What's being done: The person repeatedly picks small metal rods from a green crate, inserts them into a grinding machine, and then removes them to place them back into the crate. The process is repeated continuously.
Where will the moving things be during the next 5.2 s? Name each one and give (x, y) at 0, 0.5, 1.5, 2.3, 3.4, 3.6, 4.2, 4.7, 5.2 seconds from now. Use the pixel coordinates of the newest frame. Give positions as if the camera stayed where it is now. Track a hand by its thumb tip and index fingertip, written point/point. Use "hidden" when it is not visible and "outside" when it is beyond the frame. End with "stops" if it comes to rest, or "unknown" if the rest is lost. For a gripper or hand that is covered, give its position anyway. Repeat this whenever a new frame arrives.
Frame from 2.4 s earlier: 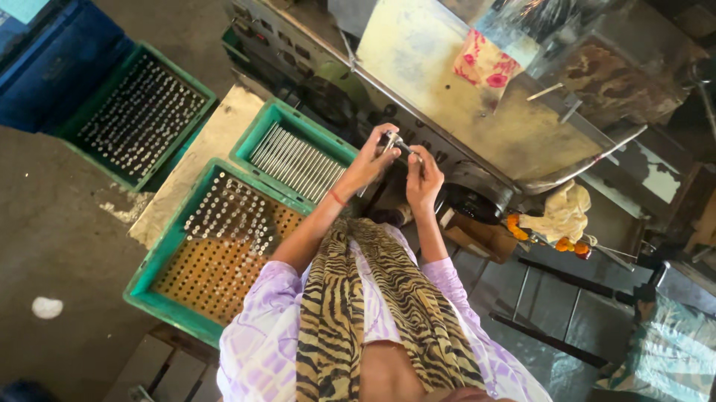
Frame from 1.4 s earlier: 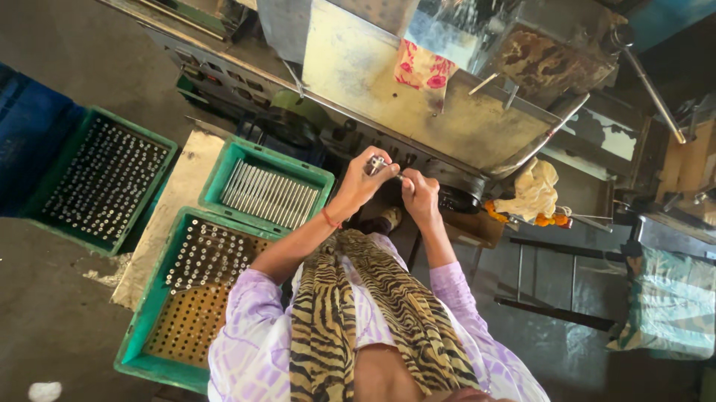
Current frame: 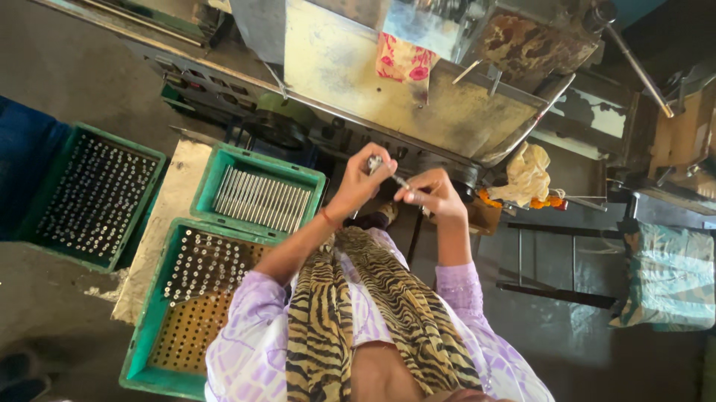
steel rod: (362, 195) (308, 204) (425, 56) (443, 0) outside outside outside outside outside
ring-shaped metal clamp (lathe dog): (374, 163) (303, 171) (442, 11) hidden hidden hidden outside outside outside
long metal tailstock lever: (640, 71) (640, 71) (667, 15) (656, 29) (655, 23) (652, 27) (654, 21) (652, 22) (667, 20)
left hand: (394, 164)/(387, 165) (300, 165)/(301, 173) (457, 14)/(449, 19) outside outside outside outside outside outside
right hand: (406, 201)/(403, 198) (402, 199)/(413, 208) (654, 73)/(652, 77) (675, 80)/(659, 108) (677, 84)/(660, 109) (669, 91)/(653, 114) (673, 88)/(663, 108) (669, 93)/(672, 104) (658, 117)/(677, 119)

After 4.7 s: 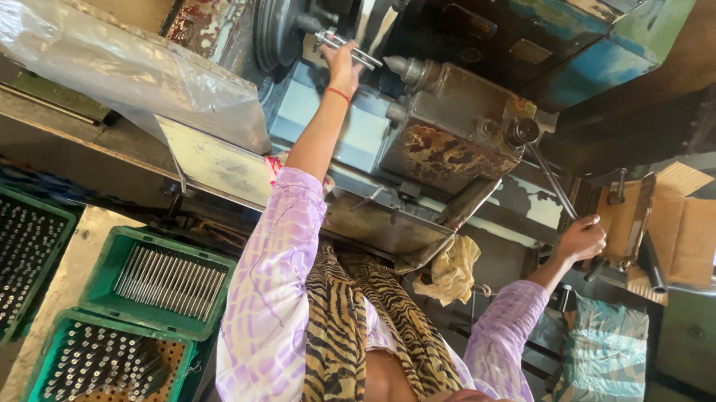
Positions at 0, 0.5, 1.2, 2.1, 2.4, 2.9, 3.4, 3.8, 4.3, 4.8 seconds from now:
steel rod: (358, 51) (359, 46) (349, 70) hidden hidden hidden hidden hidden hidden hidden
steel rod: (349, 54) (347, 52) (250, 176) (148, 282) (144, 306) (152, 288) (124, 295) (147, 297) (172, 300) (195, 302)
ring-shaped metal clamp (lathe dog): (322, 39) (316, 44) (248, 172) (149, 280) (144, 304) (151, 287) (212, 271) (253, 290) (263, 287) (236, 305)
small metal wrench key: hidden hidden hidden (174, 280) (179, 285) (177, 291) (246, 278) (278, 294) (289, 290) (261, 305)
long metal tailstock lever: (552, 181) (559, 194) (532, 205) stops
left hand: (357, 36)/(333, 24) (349, 27)/(328, 26) (270, 167)/(263, 183) (160, 266)/(161, 285) (159, 292)/(145, 306) (159, 271)/(170, 284) (144, 292)/(126, 275) (213, 313)/(216, 308) (202, 293)/(200, 289) (138, 362)/(133, 357)
right hand: (592, 212)/(596, 220) (578, 238)/(597, 241) (388, 289)/(389, 293) (178, 273)/(181, 283) (179, 275)/(181, 285) (159, 289)/(161, 285) (240, 279)/(246, 271) (277, 295)/(281, 288) (287, 294)/(290, 286) (256, 307)/(261, 299)

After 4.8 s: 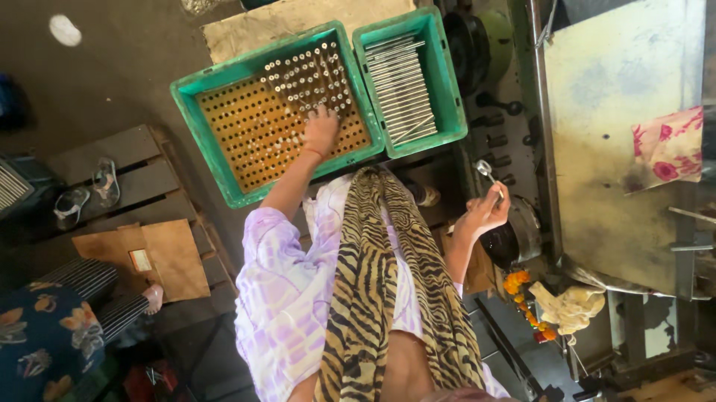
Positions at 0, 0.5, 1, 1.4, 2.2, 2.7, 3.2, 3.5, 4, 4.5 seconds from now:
steel rod: hidden hidden hidden hidden hidden hidden (382, 125) (479, 169) (494, 205) (493, 198)
ring-shaped metal clamp (lathe dog): (483, 168) (471, 167) (469, 170) (468, 169) (471, 177) (469, 181) (477, 161) (510, 163) (491, 202) (539, 192)
small metal wrench key: (497, 188) (483, 187) (481, 191) (478, 192) (479, 199) (477, 203) (488, 186) (519, 190) (529, 207) (538, 224)
left hand: (340, 119)/(338, 111) (341, 118)/(339, 116) (345, 116)/(343, 114) (350, 119)/(346, 122) (342, 126)/(340, 127) (340, 139)/(337, 142) (381, 99)/(385, 97) (498, 174)/(520, 153) (485, 216)/(510, 203) (547, 214)/(542, 207)
right hand: (497, 186)/(495, 183) (482, 186)/(483, 182) (478, 189)/(481, 185) (475, 188)/(479, 185) (476, 195)/(481, 192) (476, 197)/(479, 195) (486, 184)/(489, 178) (520, 195)/(518, 184) (509, 211)/(498, 206) (544, 223)/(543, 226)

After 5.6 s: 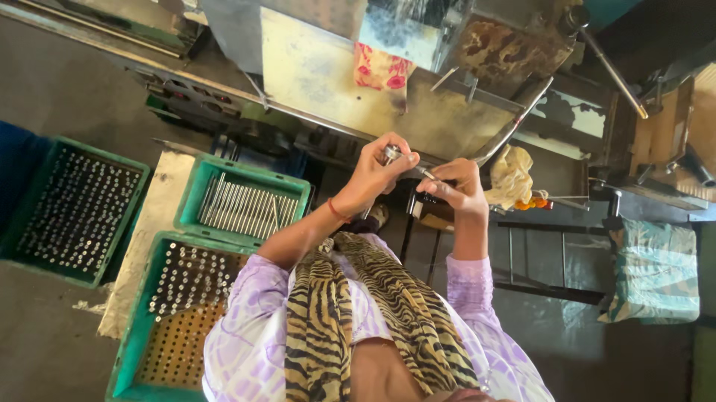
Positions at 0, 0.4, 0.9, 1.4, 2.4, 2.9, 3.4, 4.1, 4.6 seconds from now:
steel rod: hidden hidden outside outside outside outside outside (365, 59) (263, 145)
steel rod: (377, 190) (423, 113) (426, 7) outside outside outside outside hidden hidden
ring-shaped metal clamp (lathe dog): hidden hidden outside outside outside outside outside (356, 31) (259, 136)
ring-shaped metal clamp (lathe dog): (392, 153) (437, 94) hidden hidden outside outside outside hidden hidden
small metal wrench key: (427, 174) (464, 125) (650, 92) hidden hidden hidden hidden hidden hidden
long metal tailstock lever: (614, 73) (614, 73) (605, 67) (601, 74) (599, 77) (602, 68) (615, 73) stops
left hand: (414, 159)/(406, 158) (459, 94)/(453, 93) outside outside outside outside outside (375, 38)/(367, 41) (276, 135)/(271, 141)
right hand: (430, 190)/(428, 186) (464, 137)/(459, 137) (642, 74)/(644, 95) (642, 91)/(630, 112) (640, 96)/(628, 116) (632, 101)/(629, 104) (641, 117)/(647, 116) (542, 200)/(538, 197) (502, 167)/(504, 166)

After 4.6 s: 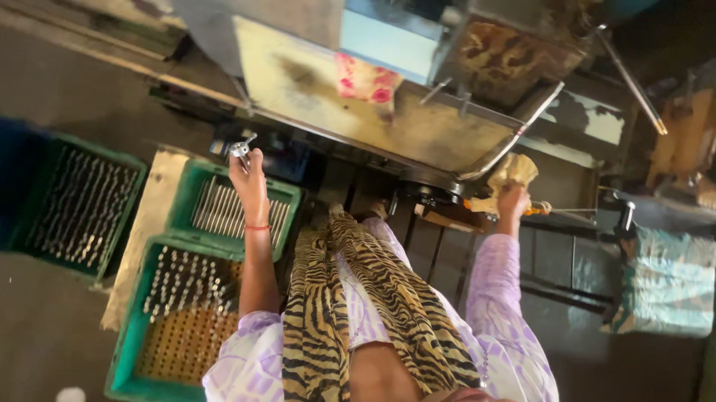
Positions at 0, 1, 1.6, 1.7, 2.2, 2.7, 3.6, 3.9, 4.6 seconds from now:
steel rod: (243, 160) (241, 217) (229, 231) (226, 227) (265, 224) hidden hidden hidden hidden
steel rod: hidden hidden hidden hidden hidden hidden (194, 309) (242, 283) (279, 253)
ring-shaped metal clamp (lathe dog): (239, 150) (241, 216) (229, 231) (225, 226) (276, 192) (303, 226) (297, 233) (252, 238) (287, 244)
small metal wrench key: hidden hidden (266, 211) (264, 214) (309, 191) (329, 222) (322, 228) (282, 230) (308, 229)
left hand: (256, 149)/(252, 156) (253, 199)/(257, 217) (236, 208)/(243, 222) (234, 207)/(243, 215) (268, 220)/(258, 207) (222, 293)/(213, 286) (188, 301)/(186, 307) (219, 253)/(220, 238) (291, 254)/(279, 247)
right hand: (502, 178)/(505, 176) (277, 199)/(280, 211) (265, 208)/(255, 210) (252, 213)/(251, 208) (308, 191)/(309, 185) (325, 222)/(327, 217) (318, 229)/(318, 224) (279, 234)/(277, 226) (311, 212)/(310, 233)

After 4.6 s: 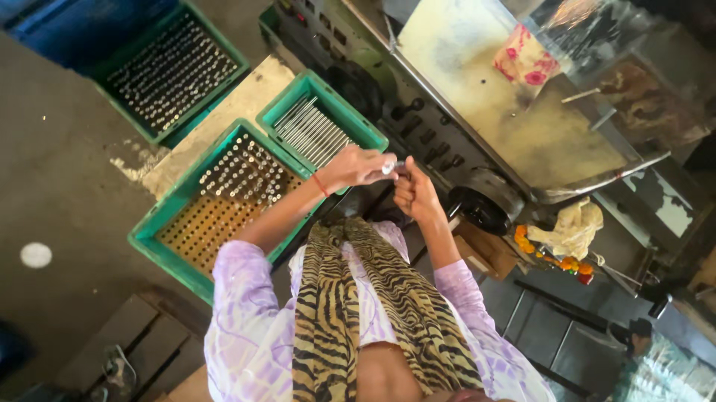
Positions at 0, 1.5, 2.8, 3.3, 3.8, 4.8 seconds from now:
steel rod: (386, 169) (381, 193) (344, 181) (435, 134) (586, 30) (579, 17)
ring-shaped metal clamp (lathe dog): (389, 168) (399, 160) (349, 148) (453, 99) outside hidden
small metal wrench key: (403, 169) (426, 183) (472, 174) (640, 126) outside hidden
left hand: (395, 175)/(390, 162) (417, 164)/(410, 166) (347, 141)/(343, 155) (463, 100)/(458, 102) outside outside
right hand: (414, 155)/(403, 173) (422, 189)/(420, 196) (504, 164)/(493, 169) (646, 135)/(633, 134) outside outside

